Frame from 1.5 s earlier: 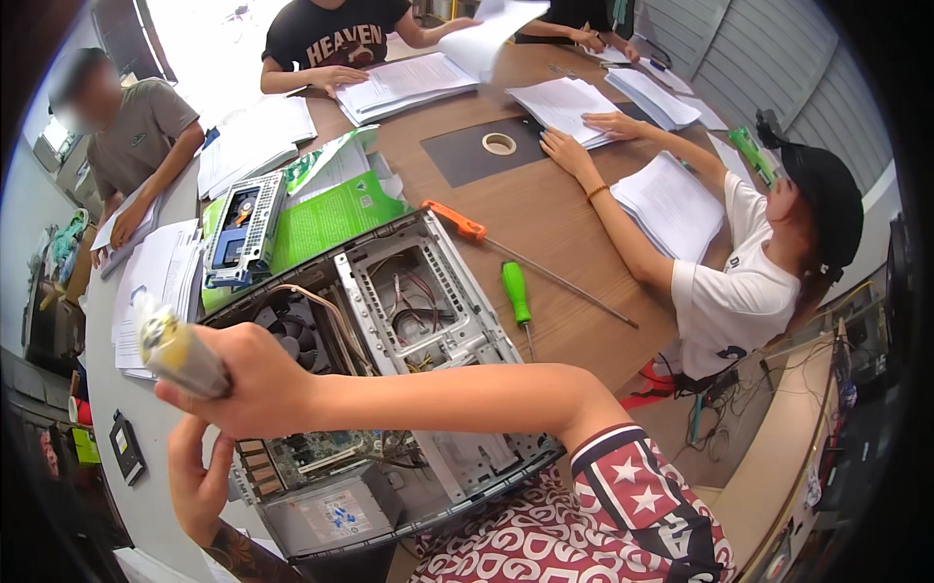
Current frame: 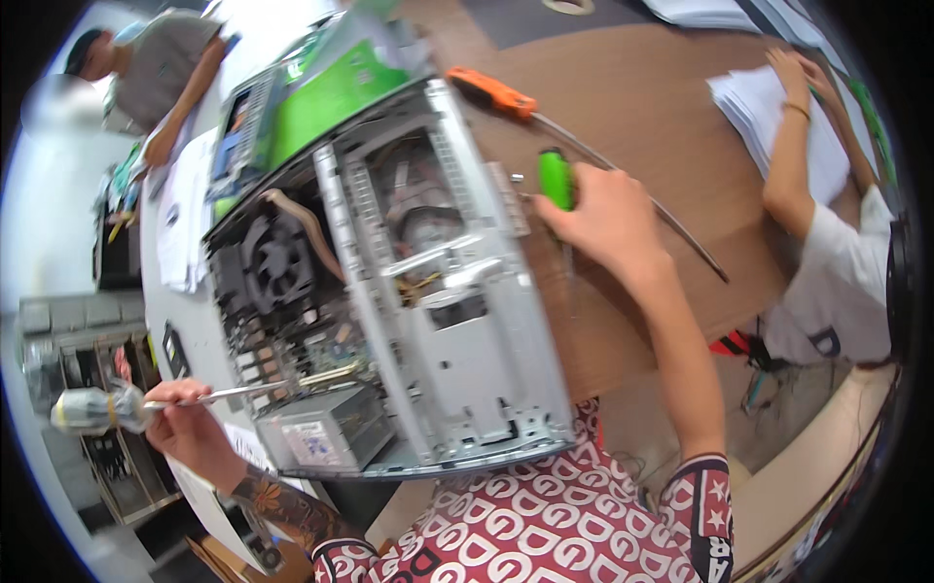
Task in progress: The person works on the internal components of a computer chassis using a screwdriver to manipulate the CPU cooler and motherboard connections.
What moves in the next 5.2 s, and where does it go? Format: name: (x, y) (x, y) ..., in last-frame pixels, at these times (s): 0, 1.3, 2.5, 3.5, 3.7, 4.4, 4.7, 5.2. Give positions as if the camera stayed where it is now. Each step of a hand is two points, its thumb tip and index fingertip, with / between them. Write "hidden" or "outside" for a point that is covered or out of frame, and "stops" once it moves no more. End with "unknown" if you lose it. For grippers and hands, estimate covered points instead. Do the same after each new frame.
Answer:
yellow and grey screwdriver with plastic-wrapped handle: (134, 408) (92, 431) (104, 423) (104, 421) (105, 418) (96, 431) (93, 445) (133, 383)
green-handled screwdriver: (558, 192) (181, 386) (177, 406) (192, 426) (182, 406) (182, 392) (158, 409) (175, 306)
left hand: (168, 413)/(174, 392) (106, 436)/(99, 403) (91, 448)/(93, 392) (91, 444)/(90, 394) (91, 442)/(92, 392) (92, 453)/(84, 401) (94, 469)/(83, 422) (151, 422)/(151, 373)
right hand: (542, 201)/(577, 199) (224, 371)/(214, 356) (209, 396)/(203, 364) (220, 441)/(213, 423) (221, 412)/(209, 365) (207, 399)/(199, 368) (159, 388)/(157, 372) (210, 121)/(231, 147)

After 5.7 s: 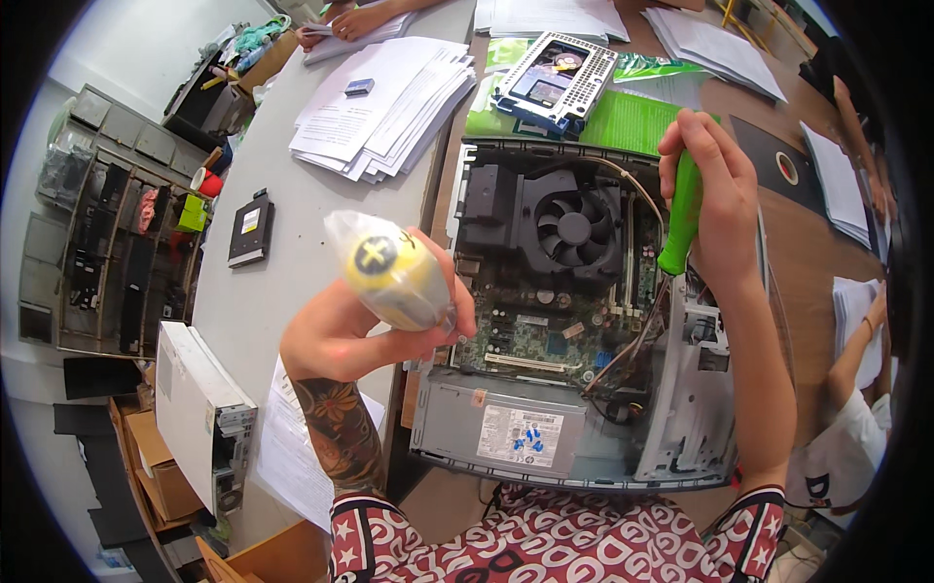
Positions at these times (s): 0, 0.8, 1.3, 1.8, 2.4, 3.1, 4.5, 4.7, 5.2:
yellow and grey screwdriver with plastic-wrapped handle: (401, 280) (387, 291) (399, 286) (392, 263) (364, 305) (384, 341) (370, 274) (324, 292) (384, 263)
green-handled screwdriver: (680, 230) (671, 236) (666, 240) (666, 245) (669, 248) (666, 246) (668, 232) (678, 227) (675, 227)
left hand: (434, 329)/(431, 275) (434, 335)/(423, 280) (436, 336)/(448, 282) (431, 321)/(385, 178) (392, 356)/(317, 252) (397, 423)/(336, 336) (388, 258)/(370, 258) (354, 282)/(349, 332) (395, 274)/(392, 263)

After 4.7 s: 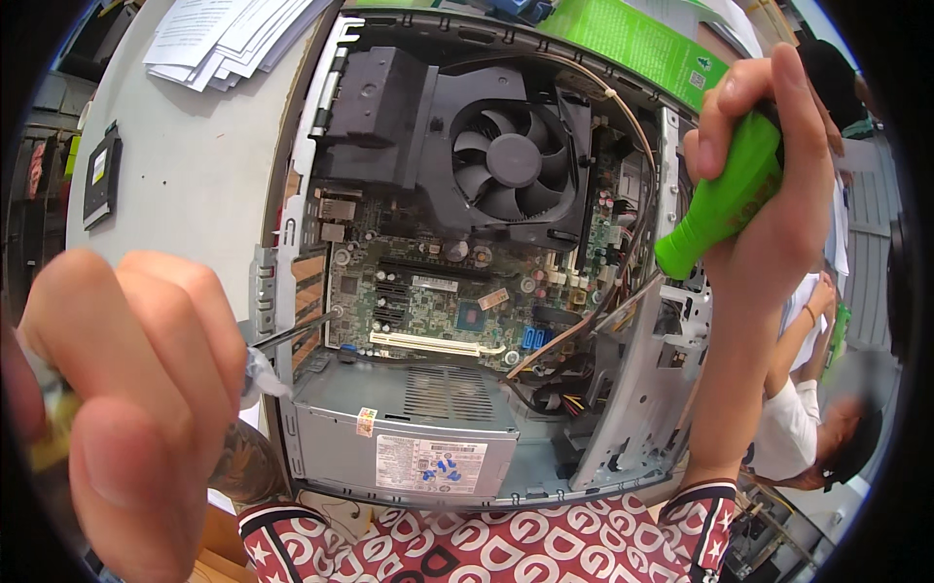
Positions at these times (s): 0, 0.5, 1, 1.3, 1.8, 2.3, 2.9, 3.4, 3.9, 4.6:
yellow and grey screwdriver with plastic-wrapped handle: (66, 405) (68, 427) hidden (54, 426) (77, 380) (97, 357) (92, 347) (79, 323) (70, 314) (87, 291)
green-handled screwdriver: (712, 213) (711, 213) (711, 234) (736, 191) (728, 228) (774, 267) (770, 241) (746, 296) (788, 332) (842, 286)
left hand: (88, 381)/(136, 435) (104, 435)/(83, 412) (145, 408)/(47, 377) (128, 359)/(57, 316) (163, 317)/(85, 290) (193, 285)/(102, 275) (201, 279)/(103, 266) (171, 263)/(92, 243) (164, 240)/(86, 249) (229, 233)/(111, 214)
right hand: (806, 68)/(735, 93) (786, 71)/(721, 120) (724, 92)/(695, 130) (670, 101)/(678, 141) (689, 142)/(689, 184) (790, 149)/(768, 186) (764, 135)/(746, 178) (722, 221)/(721, 258) (781, 240)/(767, 257) (887, 287)/(881, 275)

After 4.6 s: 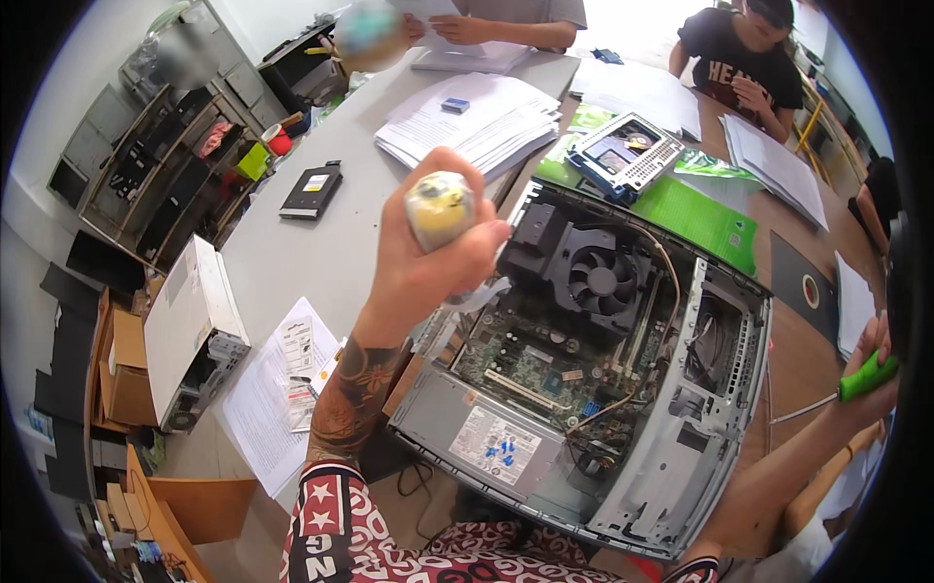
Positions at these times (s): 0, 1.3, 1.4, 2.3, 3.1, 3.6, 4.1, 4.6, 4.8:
yellow and grey screwdriver with plastic-wrapped handle: (442, 214) (765, 292) (770, 289) (669, 198) (675, 220) (679, 187) (702, 231) (717, 221) (703, 212)
green-handled screwdriver: (861, 380) (830, 360) (831, 365) (817, 366) hidden hidden hidden hidden hidden
left hand: (508, 231)/(480, 202) (857, 408)/(754, 161) (860, 382)/(766, 159) (745, 251)/(668, 168) (732, 273)/(690, 212) (749, 243)/(697, 162) (598, 189)/(586, 183) (590, 204)/(580, 209) (594, 220)/(582, 222)

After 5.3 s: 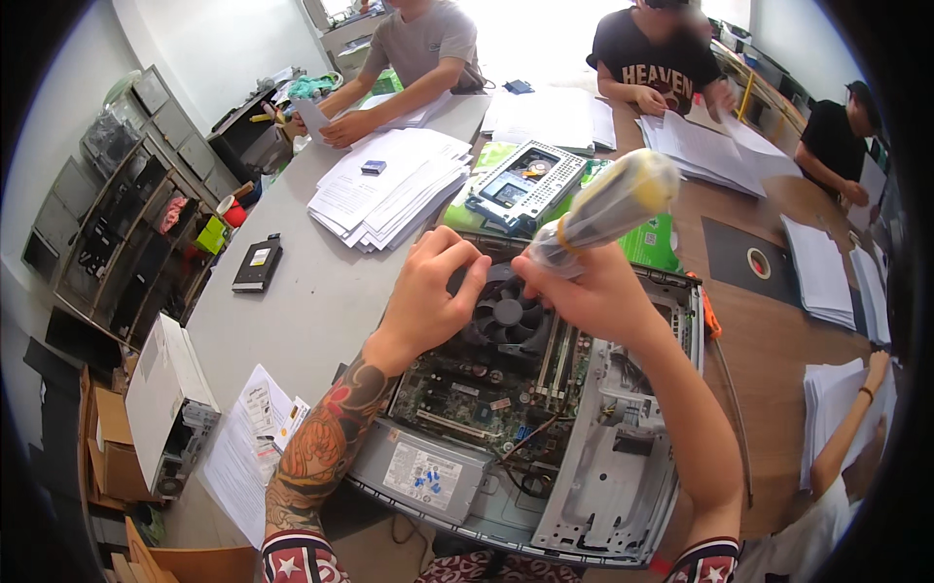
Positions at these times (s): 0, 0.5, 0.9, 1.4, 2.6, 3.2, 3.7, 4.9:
yellow and grey screwdriver with plastic-wrapped handle: (587, 223) (583, 232) (604, 220) (634, 220) (625, 218) (629, 223) (609, 171) (597, 191)
left hand: (479, 264)/(470, 266) (479, 269)/(471, 269) (490, 284)/(478, 283) (513, 299)/(497, 298) (524, 320)/(505, 314) (515, 298)/(493, 311) (500, 287)/(487, 296) (484, 306)/(490, 297)
right hand: (519, 265)/(526, 266) (527, 260)/(528, 257) (538, 250)/(540, 249) (550, 230)/(560, 228) (548, 233)/(559, 240) (547, 234)/(560, 244) (540, 230)/(552, 244) (529, 250)/(537, 252)

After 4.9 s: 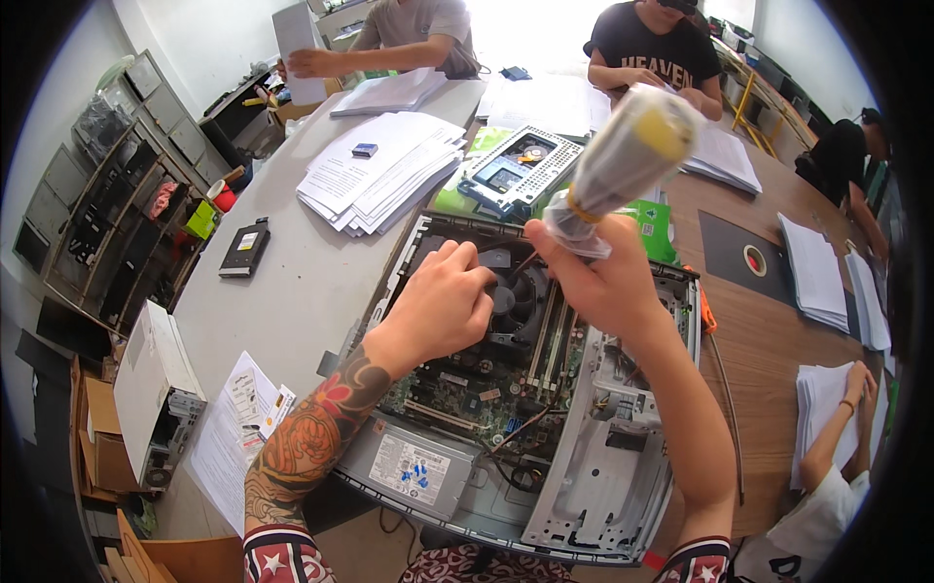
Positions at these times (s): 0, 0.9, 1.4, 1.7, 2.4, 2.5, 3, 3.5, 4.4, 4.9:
yellow and grey screwdriver with plastic-wrapped handle: (606, 178) (647, 179) (592, 174) (590, 174) (612, 167) (613, 165) (598, 172) (589, 174) (609, 166) (599, 170)
left hand: (479, 293)/(485, 284) (479, 296)/(487, 305) (477, 290)/(483, 298) (478, 291)/(481, 299) (481, 301)/(499, 305) (472, 295)/(482, 309) (477, 288)/(477, 303) (477, 286)/(476, 301) (482, 299)/(493, 306) (480, 292)/(477, 301)
right hand: (531, 236)/(539, 239) (555, 215)/(563, 226) (538, 239)/(543, 240) (537, 242)/(543, 240) (545, 233)/(551, 231) (545, 232)/(551, 230) (539, 242)/(547, 241) (536, 243)/(543, 241) (544, 231)/(551, 235) (539, 237)/(549, 239)

